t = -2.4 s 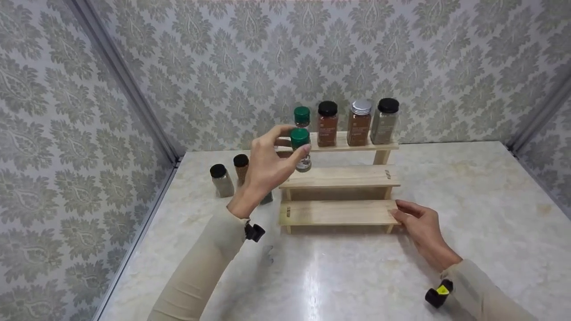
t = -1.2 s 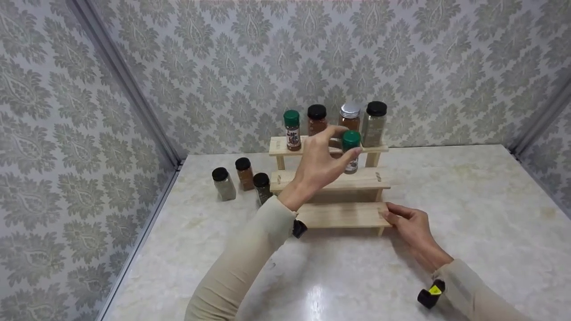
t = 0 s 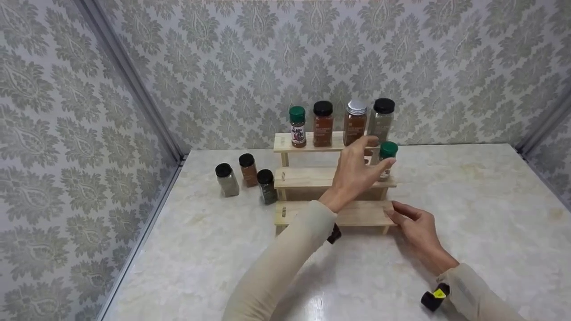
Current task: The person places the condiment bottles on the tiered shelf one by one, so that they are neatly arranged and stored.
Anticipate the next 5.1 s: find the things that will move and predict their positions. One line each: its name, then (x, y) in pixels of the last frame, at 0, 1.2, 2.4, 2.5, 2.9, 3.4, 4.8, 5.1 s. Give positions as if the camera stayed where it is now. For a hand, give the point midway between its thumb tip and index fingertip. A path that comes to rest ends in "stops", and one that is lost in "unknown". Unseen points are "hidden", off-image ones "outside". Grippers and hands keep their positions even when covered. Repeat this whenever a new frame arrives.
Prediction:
black-capped jar of dark green herbs: (267, 186) (267, 186) (264, 181) (262, 178) (257, 170) (271, 162) (354, 159) (361, 162)
left hand: (381, 148) (260, 170) (258, 173) (256, 170) (251, 162) (265, 152) (350, 148) (356, 150)

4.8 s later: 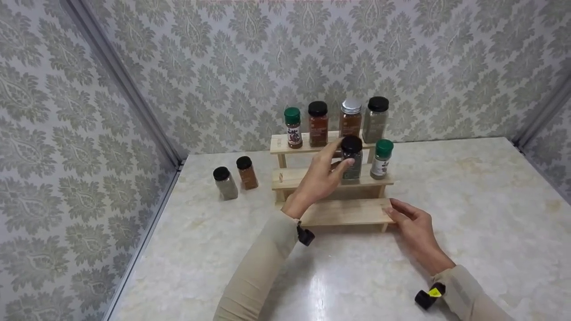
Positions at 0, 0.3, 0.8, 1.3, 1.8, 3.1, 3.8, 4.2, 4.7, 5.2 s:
black-capped jar of beige seasoning: (225, 183) (225, 183) (225, 183) (225, 183) (225, 183) (225, 183) (225, 183) (223, 172) (225, 153) (256, 147)
left hand: (345, 148) (352, 149) (353, 148) (336, 144) (270, 128) (220, 170) (221, 171) (220, 160) (223, 140) (256, 135)

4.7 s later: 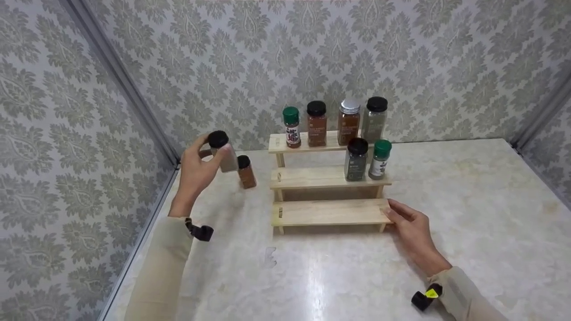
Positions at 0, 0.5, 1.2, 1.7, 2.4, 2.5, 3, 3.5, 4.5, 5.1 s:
black-capped jar of beige seasoning: (223, 152) (255, 146) (298, 149) (321, 161) stops
left hand: (221, 139) (254, 134) (298, 135) (321, 145) (324, 148) (324, 148) (310, 135) (265, 130) (240, 150) (241, 159)

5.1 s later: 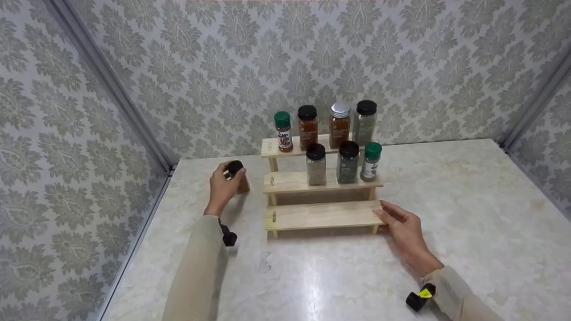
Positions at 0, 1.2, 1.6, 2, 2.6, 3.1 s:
black-capped jar of orange-brown spice: (238, 177) (245, 164) (250, 160) (271, 164) (284, 167) (291, 171)
left hand: (234, 164) (244, 150) (250, 143) (269, 142) (282, 146) (285, 149)

